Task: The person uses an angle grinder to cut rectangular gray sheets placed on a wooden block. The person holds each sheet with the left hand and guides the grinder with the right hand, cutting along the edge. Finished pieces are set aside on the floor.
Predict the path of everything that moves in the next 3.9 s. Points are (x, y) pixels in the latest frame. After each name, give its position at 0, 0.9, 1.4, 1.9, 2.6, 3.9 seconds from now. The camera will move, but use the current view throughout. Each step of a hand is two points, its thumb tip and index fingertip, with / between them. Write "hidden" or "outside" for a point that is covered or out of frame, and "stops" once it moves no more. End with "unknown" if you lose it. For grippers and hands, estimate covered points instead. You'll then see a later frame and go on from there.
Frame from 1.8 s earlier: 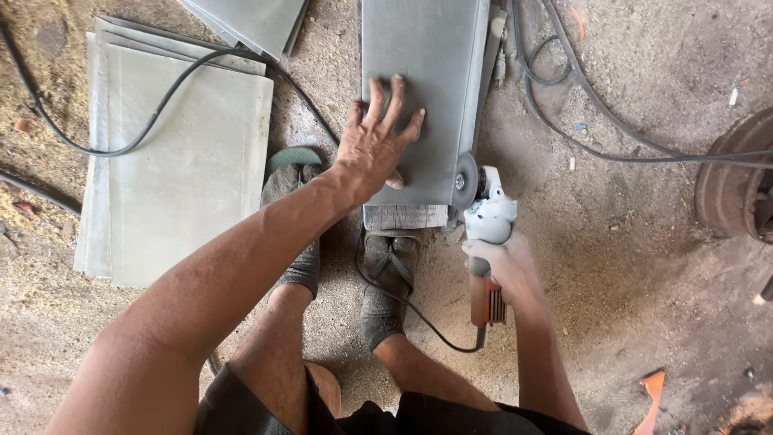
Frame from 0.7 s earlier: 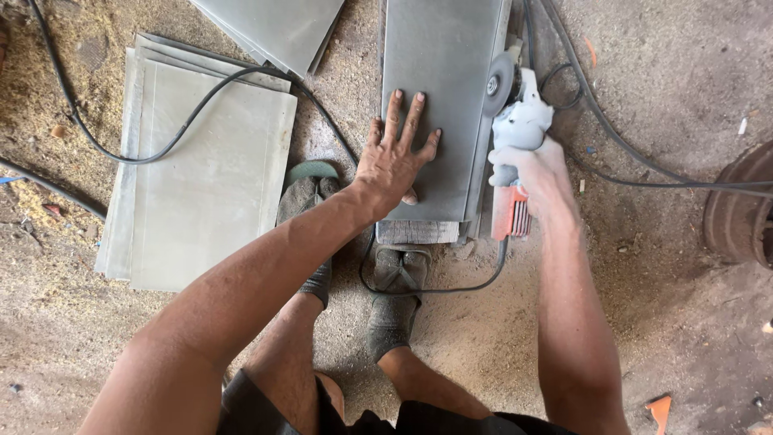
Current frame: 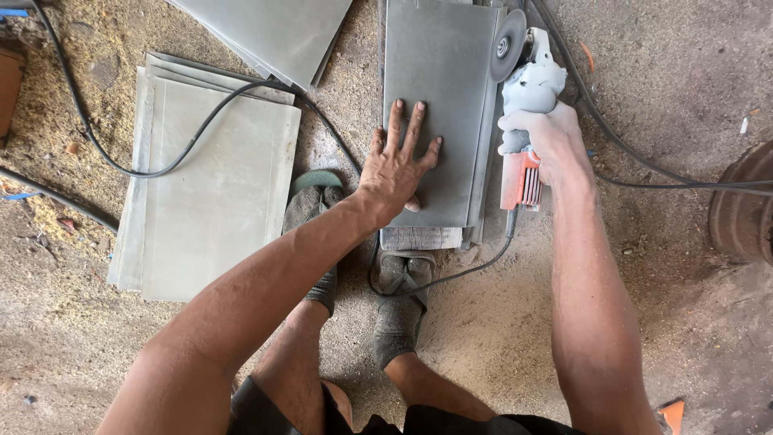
angle grinder: (528, 111) (523, 95) (527, 126) (502, 176) (503, 196) (489, 223)
dark gray rectangular sheet: (437, 111) (436, 110) (436, 113) (433, 112) (383, 83) (208, 12)
left hand: (404, 196)/(443, 140) (412, 211)/(442, 143) (398, 148)/(374, 108) (401, 121)/(372, 94) (341, 50)/(350, 43) (172, 188)/(129, 188)
right hand: (508, 120)/(509, 109) (503, 103)/(503, 98) (518, 128)/(515, 119) (500, 174)/(494, 160) (500, 197)/(491, 174) (488, 227)/(474, 211)

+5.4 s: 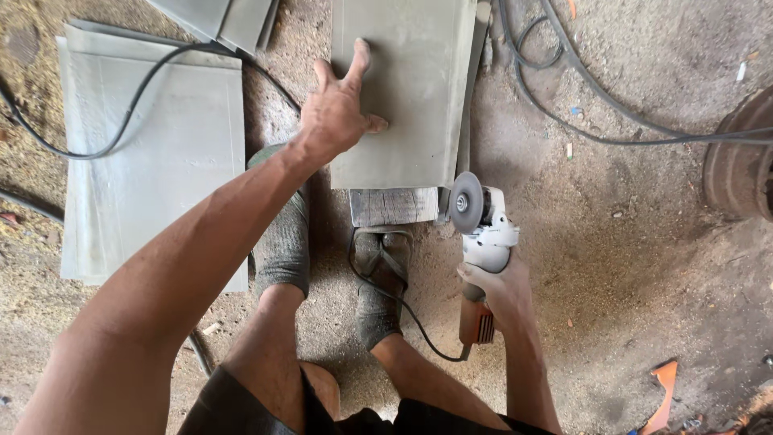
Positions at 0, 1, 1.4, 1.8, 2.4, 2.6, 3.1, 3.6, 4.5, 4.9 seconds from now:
angle grinder: (486, 260) (480, 252) (482, 250) (481, 243) (483, 230) (484, 227) (485, 215) (486, 202) (488, 169) (491, 153)
left hand: (384, 130)/(359, 35) (383, 132)/(366, 41) (383, 132)/(368, 42) (385, 131)/(371, 41) stops
right hand: (467, 269)/(476, 250) (462, 262)/(474, 242) (462, 261)/(474, 242) (462, 253)/(471, 235) (464, 240)/(471, 224) (464, 236)/(472, 219) (465, 225)/(470, 213) (466, 212)/(471, 198) (469, 181)/(473, 162) (471, 164)/(475, 148)

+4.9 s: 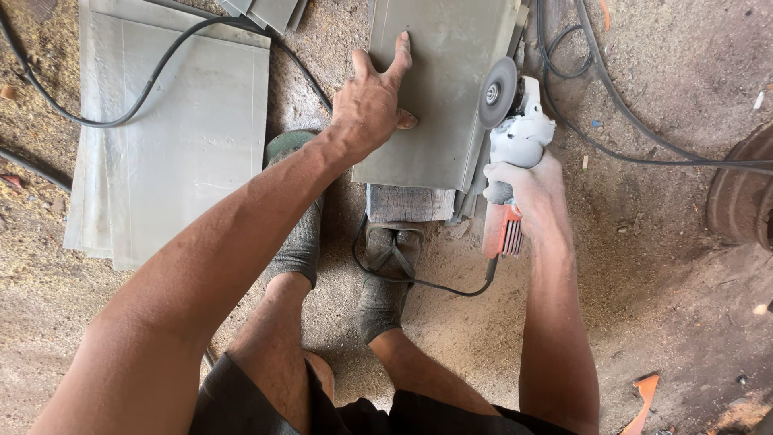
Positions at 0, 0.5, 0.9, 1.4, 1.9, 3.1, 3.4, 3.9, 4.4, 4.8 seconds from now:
angle grinder: (513, 160) (512, 163) (508, 183) (509, 165) (513, 150) (524, 96) (528, 81) (535, 54) (522, 119) (504, 205)
light gray rectangular sheet: (435, 82) (432, 88) (428, 101) stops
left hand: (412, 126)/(407, 36) (406, 144)/(400, 54) (402, 168)/(396, 83) (403, 168)/(395, 85) (401, 168)/(395, 85) (402, 166)/(395, 83) stops
right hand: (493, 168)/(497, 153) (490, 175)/(493, 156) (486, 190)/(490, 171) (488, 175)/(492, 157) (491, 160)/(496, 144) (502, 103)/(506, 88) (505, 89)/(509, 77) (509, 61)/(512, 54) (498, 132)/(502, 111) (481, 213)/(490, 193)

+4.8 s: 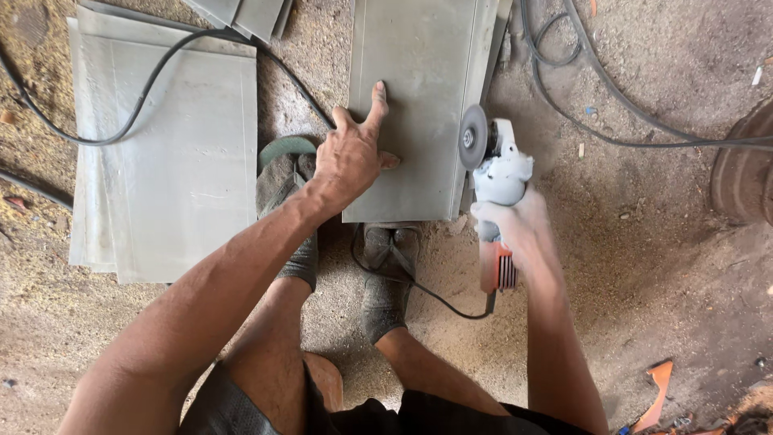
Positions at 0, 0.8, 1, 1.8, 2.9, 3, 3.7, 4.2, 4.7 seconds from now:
angle grinder: (499, 201) (489, 263) (488, 262) (487, 249) (496, 191) (497, 189) (501, 169) (504, 148) (505, 132)
right hand: (476, 209)/(484, 189) (471, 271)/(482, 253) (471, 272)/(481, 253) (466, 256)/(475, 242) (476, 200)/(482, 184) (476, 199)/(483, 182) (479, 180)/(484, 163) (482, 158)/(486, 143) (482, 144)/(484, 124)

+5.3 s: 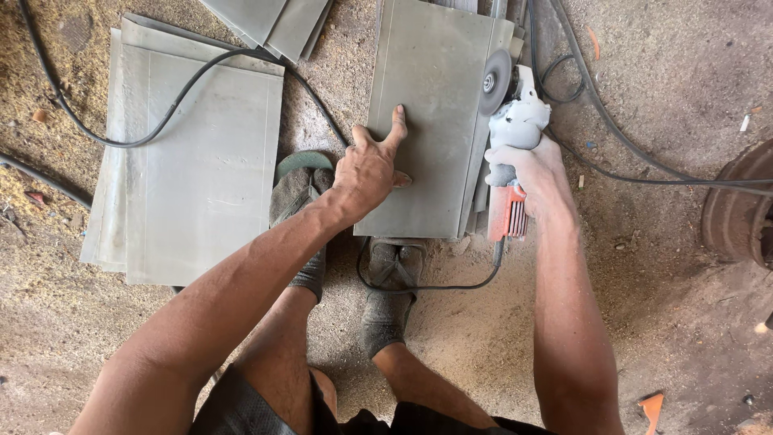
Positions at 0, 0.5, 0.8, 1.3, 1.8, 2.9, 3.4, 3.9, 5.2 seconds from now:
angle grinder: (513, 145) (517, 130) (519, 118) (545, 135) (538, 215) (495, 269) (492, 271) (490, 270) (493, 249)
light gray rectangular sheet: (429, 121) (427, 121) (426, 121) (403, 111) (396, 78) (437, 99) (435, 102) stops
left hand: (410, 186)/(403, 109) (409, 185)/(403, 109) (409, 185)/(403, 109) (362, 120)/(357, 78) (463, 39)/(483, 3) (418, 142)/(411, 67) (417, 139)/(410, 68) (419, 143)/(407, 68) (422, 164)/(440, 91)
right hand: (493, 154)/(496, 139) (496, 138)/(498, 124) (498, 126)/(501, 114) (528, 140)/(530, 131) (526, 217)/(525, 208) (477, 279)/(485, 264) (473, 280)/(483, 262) (470, 276)/(481, 258) (474, 255)/(484, 239)

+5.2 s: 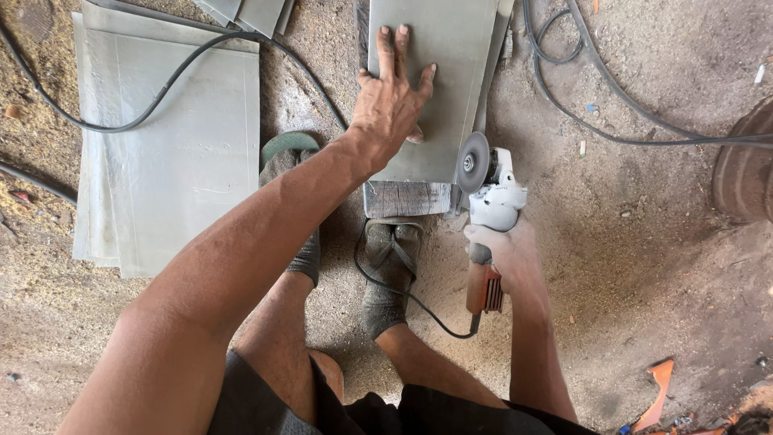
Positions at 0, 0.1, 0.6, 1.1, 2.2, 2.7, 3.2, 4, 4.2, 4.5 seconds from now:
angle grinder: (492, 224) (493, 220) (496, 207) (499, 190) (508, 147) (512, 130) (517, 107) (523, 72) (525, 61) (529, 47)
right hand: (472, 231)/(482, 214) (472, 227)/(482, 211) (475, 215)/(481, 201) (479, 198)/(481, 185) (490, 156)/(493, 140) (493, 141)/(495, 126) (497, 117)/(499, 105) (502, 82)/(504, 71) (504, 70)/(505, 61) (506, 55)/(510, 49)

